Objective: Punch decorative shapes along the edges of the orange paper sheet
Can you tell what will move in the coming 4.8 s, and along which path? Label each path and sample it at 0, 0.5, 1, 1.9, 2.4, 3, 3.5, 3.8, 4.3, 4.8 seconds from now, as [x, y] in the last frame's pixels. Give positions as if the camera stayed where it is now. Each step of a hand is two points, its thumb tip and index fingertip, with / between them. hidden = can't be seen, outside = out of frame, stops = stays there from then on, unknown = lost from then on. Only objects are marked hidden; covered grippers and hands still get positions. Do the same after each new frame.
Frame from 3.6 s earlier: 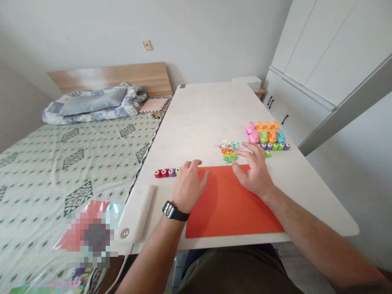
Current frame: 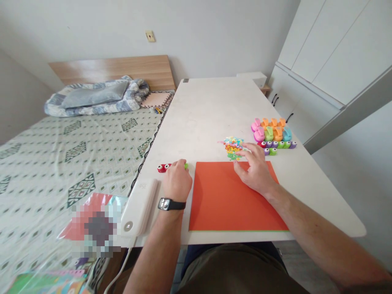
small green craft punch: [186, 167] [213, 163] [230, 170] [241, 166] [249, 163] [229, 154] [228, 155] stops
orange paper sheet: [236, 194] [236, 194] [236, 194] [248, 195] [258, 195] [255, 193] stops
green paper sheet: hidden hidden hidden [201, 206] [212, 201] stops
left hand: [185, 169]/[187, 163] [212, 169]/[210, 157] [226, 179]/[230, 166] [210, 174]/[206, 165] [219, 166]/[219, 164] [222, 163]/[220, 167] [224, 163]/[222, 166] stops
right hand: [237, 162]/[236, 155] [232, 165]/[230, 160] [225, 175]/[230, 177] [238, 168]/[242, 173] [246, 165]/[249, 169] [228, 159]/[228, 159] [227, 160]/[228, 161] [228, 160]/[227, 161] [229, 161]/[228, 162] [228, 163]/[228, 164]

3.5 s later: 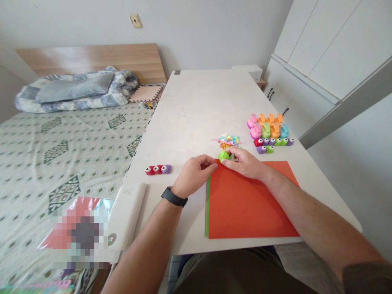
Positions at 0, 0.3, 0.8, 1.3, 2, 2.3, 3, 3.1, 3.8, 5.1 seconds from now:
left hand: [219, 165]/[217, 168] [219, 165]/[217, 169] [219, 165]/[218, 168] [220, 165]/[218, 166] [220, 165]/[219, 161] [220, 166]/[219, 160] [222, 167]/[220, 159] [221, 167]/[219, 159] [220, 166]/[219, 159] [218, 163]/[219, 170]
right hand: [223, 161]/[223, 162] [223, 160]/[223, 161] [224, 162]/[224, 163] [224, 164]/[223, 165] [222, 165]/[223, 165] [223, 165]/[223, 165] [224, 168]/[221, 163] [224, 169]/[221, 164] [223, 169]/[221, 164] [223, 163]/[221, 159]

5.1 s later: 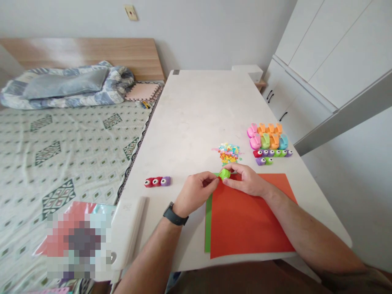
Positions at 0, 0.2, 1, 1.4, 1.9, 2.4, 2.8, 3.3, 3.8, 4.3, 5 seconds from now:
small green craft punch: [225, 174] [224, 173] [224, 173] [224, 173] [223, 173] [222, 174] [223, 173] [224, 168] [228, 160] [247, 149] [285, 160]
left hand: [219, 180]/[220, 185] [218, 180]/[220, 184] [218, 179]/[220, 184] [218, 179]/[220, 184] [220, 180]/[220, 176] [227, 183]/[225, 175] [226, 182]/[225, 173] [220, 179]/[218, 187] [217, 178]/[214, 187] [215, 180]/[211, 189] [216, 181]/[211, 189]
right hand: [224, 181]/[222, 176] [224, 181]/[221, 175] [224, 180]/[221, 175] [223, 179]/[222, 176] [222, 180]/[222, 177] [224, 181]/[220, 178] [224, 180]/[221, 177] [223, 175]/[222, 168] [232, 162]/[226, 156] [251, 151]/[251, 144] [284, 164]/[283, 157]

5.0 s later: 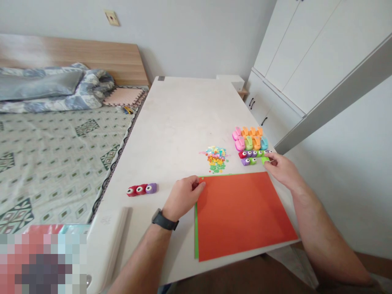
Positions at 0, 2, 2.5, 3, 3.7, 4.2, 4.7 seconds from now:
small red craft punch: [132, 191] [132, 191] [128, 193] [141, 166] [211, 172] stops
right hand: [265, 163]/[264, 157] [152, 184]/[155, 173] [126, 197]/[132, 189] [141, 169]/[146, 165] [213, 176]/[209, 168] stops

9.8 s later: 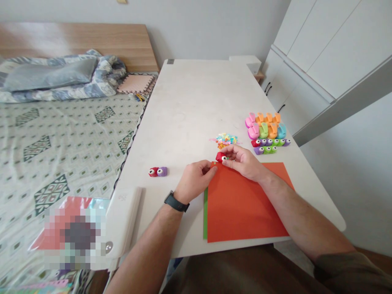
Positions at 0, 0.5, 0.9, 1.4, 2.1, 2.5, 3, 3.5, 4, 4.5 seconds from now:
right hand: [222, 163]/[221, 154] [222, 162]/[221, 154] [223, 163]/[222, 155] [224, 165]/[222, 155] [223, 167]/[220, 157] [221, 167]/[215, 157] [220, 168]/[215, 160] [220, 169]/[216, 161] stops

